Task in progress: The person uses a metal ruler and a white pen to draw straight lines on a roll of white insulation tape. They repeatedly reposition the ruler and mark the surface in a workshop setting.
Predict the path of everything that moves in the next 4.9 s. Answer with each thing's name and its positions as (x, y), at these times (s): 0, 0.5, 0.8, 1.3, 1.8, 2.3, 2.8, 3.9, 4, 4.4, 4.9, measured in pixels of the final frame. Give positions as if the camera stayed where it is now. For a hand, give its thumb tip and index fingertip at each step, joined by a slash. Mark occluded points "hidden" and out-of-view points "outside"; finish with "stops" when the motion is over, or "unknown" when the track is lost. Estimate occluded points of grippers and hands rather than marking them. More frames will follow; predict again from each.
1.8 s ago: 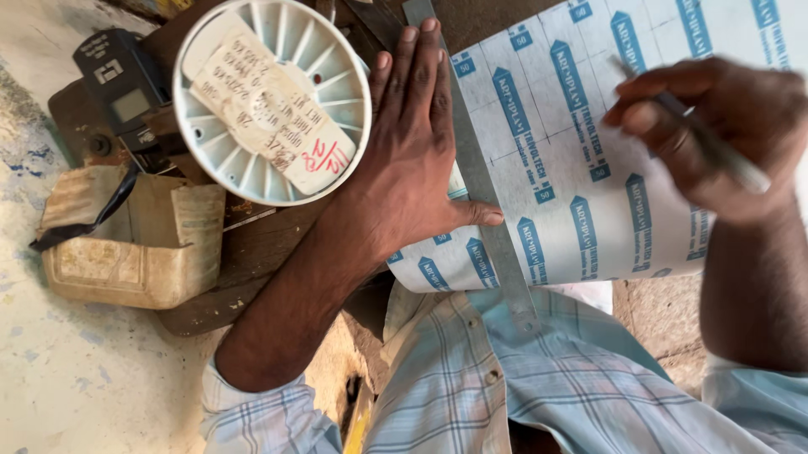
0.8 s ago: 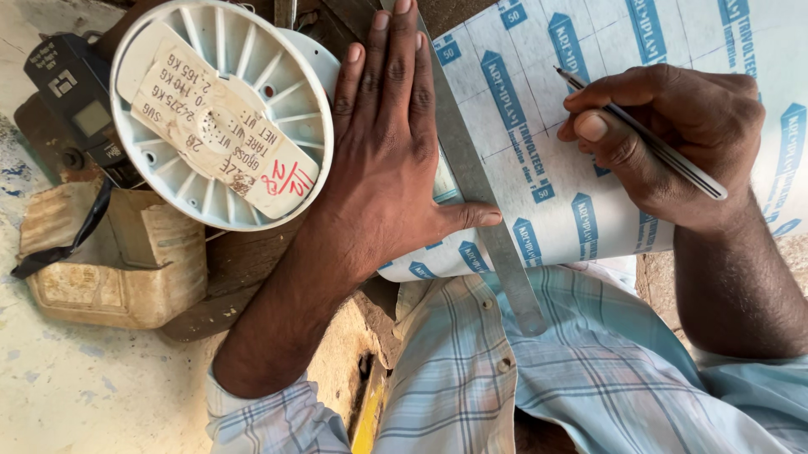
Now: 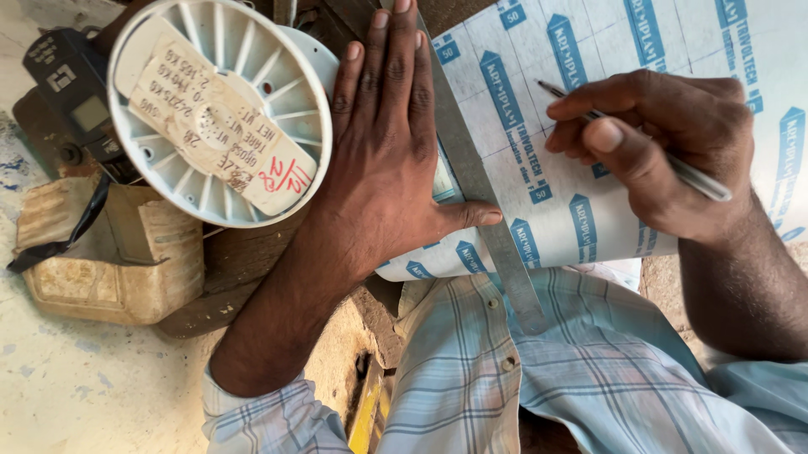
metal ruler: (468, 169) (467, 167) (469, 168) (473, 172) (469, 169) (469, 168) (470, 166) (460, 208) (461, 207) (451, 222) (453, 172)
white pen: (638, 143) (540, 77) (533, 72) (525, 75) (537, 86) (563, 142) (542, 131) (581, 130) (579, 123) (600, 123) (635, 69)
left hand: (502, 221)/(409, 34) (499, 218)/(411, 34) (502, 220)/(414, 34) (503, 224)/(418, 38) (503, 219)/(415, 39) (496, 220)/(412, 39) (500, 220)/(414, 38) (491, 237)/(398, 52) (489, 241)/(392, 62) (480, 254)/(383, 62) (478, 228)/(389, 49)
right hand: (593, 120)/(572, 102) (486, 62)/(486, 41) (488, 64)/(487, 45) (486, 73)/(491, 53) (499, 95)/(494, 82) (518, 150)/(519, 151) (507, 140)/(520, 128) (521, 126)/(492, 90) (529, 130)/(509, 101) (559, 115)/(542, 90) (582, 75)/(581, 53)

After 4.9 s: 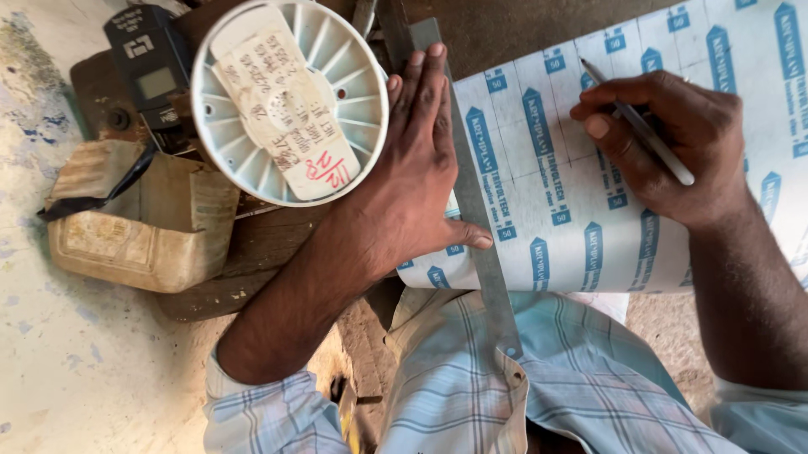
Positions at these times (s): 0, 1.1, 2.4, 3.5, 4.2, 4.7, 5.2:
white pen: (638, 122) (635, 117) (640, 118) (600, 126) (521, 96) (553, 169) (551, 179)
right hand: (593, 122)/(593, 104) (588, 118)/(596, 99) (588, 120)/(597, 102) (561, 116)/(555, 100) (486, 92)/(481, 86) (509, 177)/(511, 177) (497, 172)/(504, 170)

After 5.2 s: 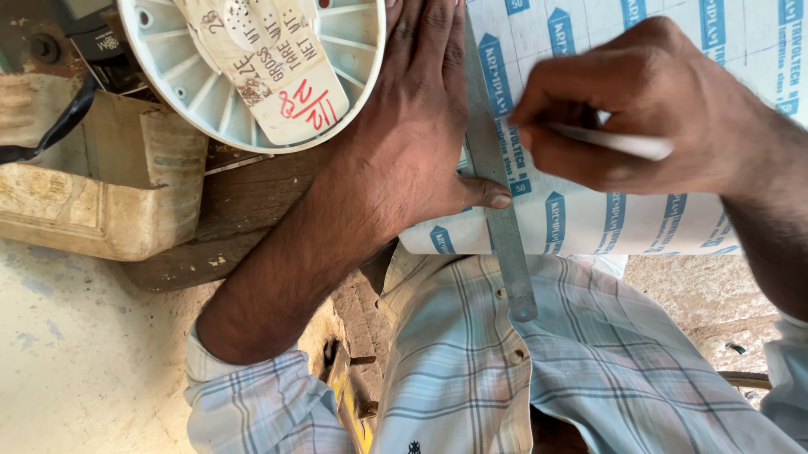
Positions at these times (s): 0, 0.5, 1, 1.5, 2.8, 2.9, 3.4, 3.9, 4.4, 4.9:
metal ruler: (486, 146) (489, 144) (498, 145) (473, 170) (481, 191) (486, 189) (496, 152) (500, 149) stops
white pen: (588, 135) (582, 63) (645, 78) (644, 75) (666, 82) (665, 89) (714, 53) (709, 60) (712, 67) (715, 68)
left hand: (502, 202)/(445, 13) (505, 201)/(450, 8) (516, 203)/outside (497, 228)/(417, 62) (498, 228)/(441, 69) (508, 228)/(447, 67) (522, 215)/(456, 62) (529, 207)/(460, 57) (525, 211)/(465, 55) (523, 213)/(467, 50)
right hand: (524, 127)/(531, 125) (524, 61)/(522, 62) (595, 71)/(597, 51) (597, 73)/(601, 50) (619, 78)/(613, 45) (622, 74)/(617, 42) (645, 57)/(642, 51) (649, 66)/(645, 67) (660, 71)/(647, 69) (656, 61)/(636, 54)

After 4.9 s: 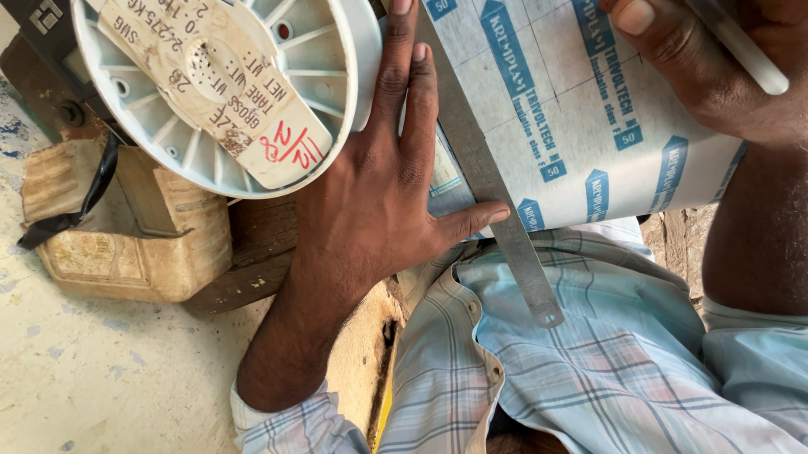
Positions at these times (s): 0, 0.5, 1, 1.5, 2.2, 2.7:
white pen: (716, 19) (720, 23) (708, 35) (730, 40) (738, 40) (747, 38)
right hand: (639, 22)/(619, 15) (630, 34)/(611, 29) (607, 21)/(583, 18) (626, 39)/(606, 37) (623, 33)/(604, 32) (636, 41)/(614, 44)

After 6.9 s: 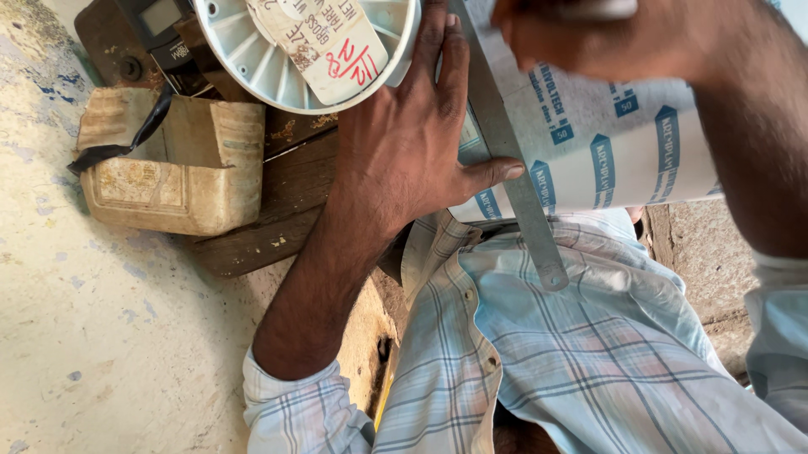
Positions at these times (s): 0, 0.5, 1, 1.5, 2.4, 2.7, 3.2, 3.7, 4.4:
metal ruler: (495, 124) (491, 123) (489, 129) (494, 152) (493, 141) (493, 139) stops
white pen: (562, 10) (543, 19) (592, 49) (634, 27) (656, 15) (657, 18) stops
left hand: (511, 170)/(444, 31) (507, 168)/(440, 31) (507, 178)/(437, 28) (524, 214)/(446, 66) (506, 190)/(438, 43) (510, 188)/(442, 40) (511, 185)/(444, 37) stops
right hand: (531, 54)/(520, 42) (502, 44)/(505, 18) (543, 34)/(536, 15) (589, 10)/(588, 9) (613, 7)/(607, 19) (618, 15)/(606, 25) (625, 16)/(610, 25) (623, 16)/(613, 24) (614, 18)/(606, 29)

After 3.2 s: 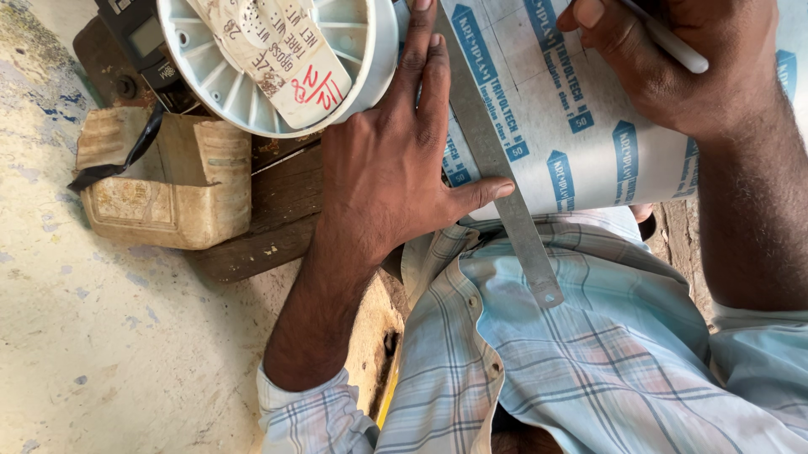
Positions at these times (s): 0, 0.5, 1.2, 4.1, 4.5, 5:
white pen: (645, 18) (644, 19) (643, 23) outside (596, 78) (626, 42)
right hand: (607, 18)/(594, 27) (606, 18)/(597, 26) (597, 21)/(590, 30) (488, 26)/(494, 19) (544, 61)/(531, 44) (582, 26)/(567, 8)

